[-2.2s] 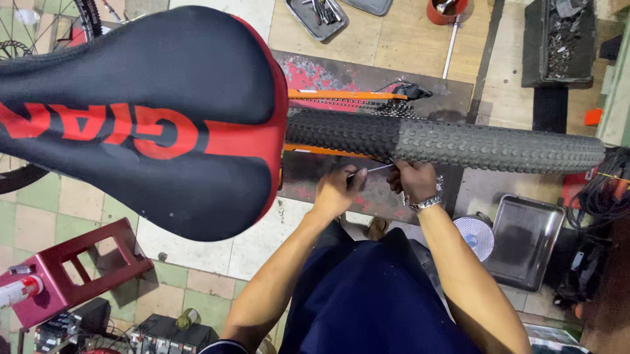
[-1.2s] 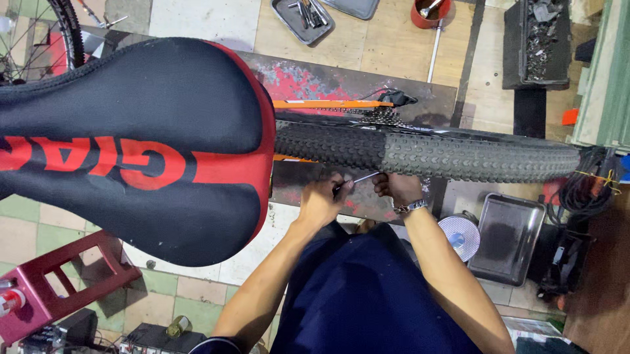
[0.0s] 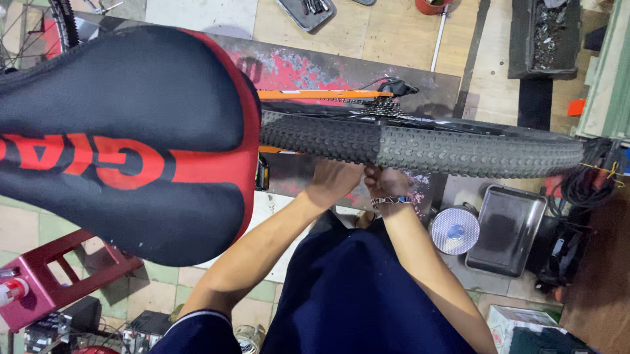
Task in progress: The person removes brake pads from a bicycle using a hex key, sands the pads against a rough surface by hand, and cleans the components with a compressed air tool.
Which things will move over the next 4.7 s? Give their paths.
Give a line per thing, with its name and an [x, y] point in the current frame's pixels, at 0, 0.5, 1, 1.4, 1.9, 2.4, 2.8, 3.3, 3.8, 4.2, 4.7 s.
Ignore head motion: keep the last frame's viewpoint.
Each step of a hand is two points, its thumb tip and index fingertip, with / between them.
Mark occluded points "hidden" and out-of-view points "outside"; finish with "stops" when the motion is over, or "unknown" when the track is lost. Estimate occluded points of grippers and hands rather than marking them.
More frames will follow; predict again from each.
silver L-shaped hex key: [366, 169] [366, 175] [393, 211] [374, 201] [414, 169] [401, 157] [403, 152] stops
left hand: [359, 168]/[360, 163] [364, 180]/[357, 181] [404, 194]/[409, 195] [380, 192]/[386, 193] [397, 171]/[403, 176] [380, 147]/[388, 153] [381, 146]/[389, 154] [380, 142]/[389, 150] [387, 145]/[394, 148] [384, 142]/[393, 149] [382, 144]/[390, 145]
right hand: [382, 151]/[374, 153] [366, 168]/[367, 173] [379, 160]/[377, 150] [398, 169]/[385, 152] [430, 164]/[429, 170] [419, 154]/[412, 164] [421, 149]/[416, 161] [420, 141]/[415, 154] [412, 154]/[416, 150] [408, 158]/[398, 161] [414, 153]/[411, 150]

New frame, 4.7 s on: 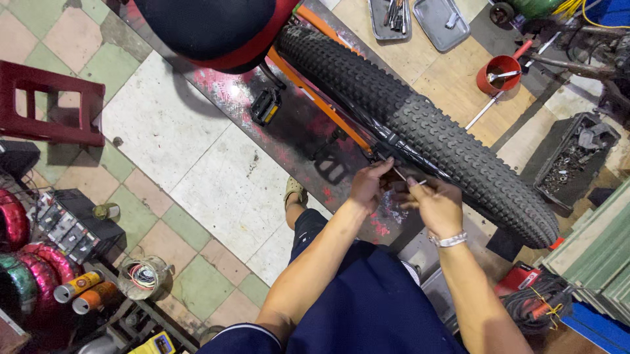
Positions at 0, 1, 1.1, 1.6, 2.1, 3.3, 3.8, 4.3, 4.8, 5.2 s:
right hand: [413, 183]/[411, 180] [400, 194]/[394, 191] [399, 190]/[393, 189] [412, 179]/[410, 176] [407, 191]/[401, 185] [407, 184]/[411, 186] [405, 188]/[405, 187] [394, 193]/[388, 193] [406, 178]/[399, 176] [406, 184]/[404, 179]

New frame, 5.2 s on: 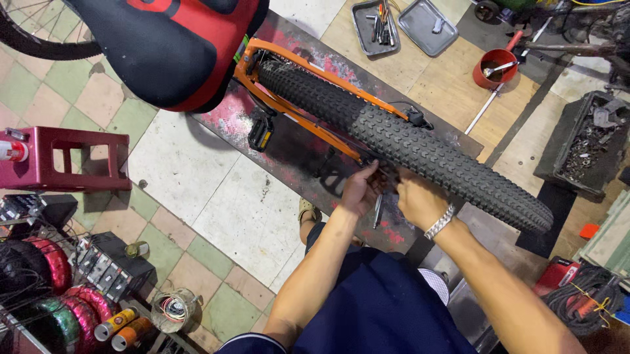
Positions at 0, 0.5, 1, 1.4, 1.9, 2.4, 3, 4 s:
silver L-shaped hex key: [388, 172] [389, 178] [395, 181] [388, 182] [395, 194] stops
left hand: [374, 159]/[382, 165] [373, 161]/[384, 167] [372, 160]/[380, 164] [371, 167]/[381, 171] [369, 187]/[389, 176] [373, 183]/[380, 179] [380, 184]/[385, 176] [369, 179]/[375, 175]
right hand: [402, 185]/[401, 180] [395, 187]/[383, 194] [397, 185]/[398, 180] [398, 184]/[397, 184] [394, 204]/[402, 193] [414, 209]/[403, 185] [400, 197]/[402, 184] [384, 184]/[391, 180]

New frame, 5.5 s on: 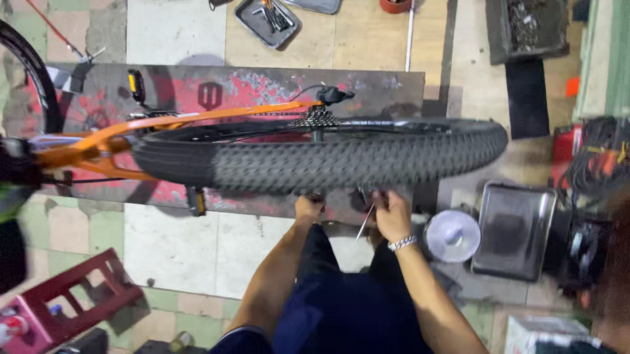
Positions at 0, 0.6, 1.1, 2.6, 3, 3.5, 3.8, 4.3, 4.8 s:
silver L-shaped hex key: [366, 220] [335, 197] [328, 177] [325, 155] [315, 148] [324, 137] [321, 143] [328, 155] [341, 167]
left hand: [328, 196]/[326, 196] [332, 187]/[334, 190] [325, 183]/[329, 190] [318, 166]/[314, 169] [315, 153]/[308, 156] [315, 133]/[304, 130] [311, 153]/[302, 154] [331, 159]/[330, 157] [355, 174]/[358, 172]
right hand: [374, 192]/[376, 193] [337, 179]/[336, 170] [331, 140]/[335, 146] [331, 132]/[327, 138] [326, 126]/[322, 132] [326, 119]/[326, 130] [325, 122]/[326, 134] [324, 146]/[314, 154] [332, 154]/[336, 146]

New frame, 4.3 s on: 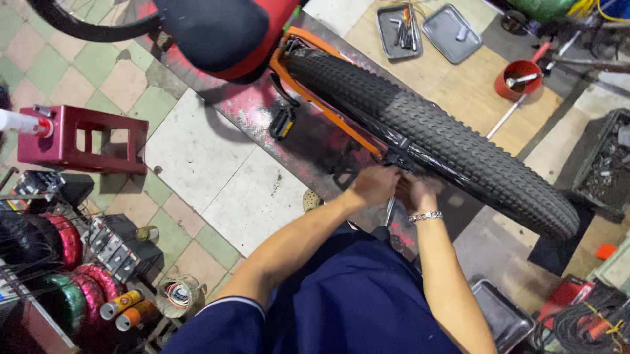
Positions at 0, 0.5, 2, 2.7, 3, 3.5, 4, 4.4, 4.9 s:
silver L-shaped hex key: [400, 175] [403, 191] [428, 187] stops
left hand: [401, 180]/[399, 177] [408, 205]/[409, 204] [423, 166]/[426, 177] [420, 175]/[424, 178] [420, 171]/[421, 175] [415, 167]/[420, 168] [415, 167]/[422, 167] [420, 166]/[428, 167] [419, 167]/[427, 166]
right hand: [401, 166]/[389, 167] [406, 177]/[412, 173] [437, 199]/[424, 186] [442, 193]/[433, 196] [442, 186]/[428, 192] [430, 191]/[425, 195] [441, 189]/[444, 183] [430, 196]/[448, 175] [454, 182]/[445, 185]

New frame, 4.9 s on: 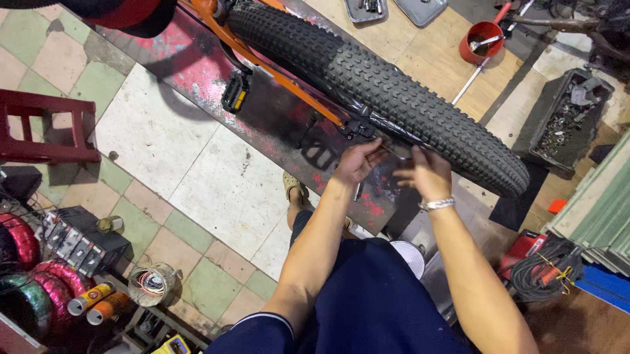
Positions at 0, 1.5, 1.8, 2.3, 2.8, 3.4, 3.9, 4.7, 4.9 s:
silver L-shaped hex key: [394, 153] [388, 150] [392, 152] [393, 160] [389, 159] [389, 156] [393, 163] [379, 154] [375, 154]
left hand: [382, 133]/[390, 133] [379, 134]/[389, 135] [381, 136]/[388, 137] [378, 138]/[388, 137] [375, 134]/[389, 133] [381, 138]/[391, 143] [383, 141]/[389, 145] [388, 137]/[399, 142] [386, 140]/[399, 139]
right hand: [416, 147]/[408, 151] [400, 160]/[391, 150] [393, 162]/[399, 163] [401, 159]/[398, 159] [390, 169]/[387, 167] [401, 169]/[394, 166] [380, 146]/[368, 149] [389, 148]/[394, 154] [388, 143]/[391, 150]

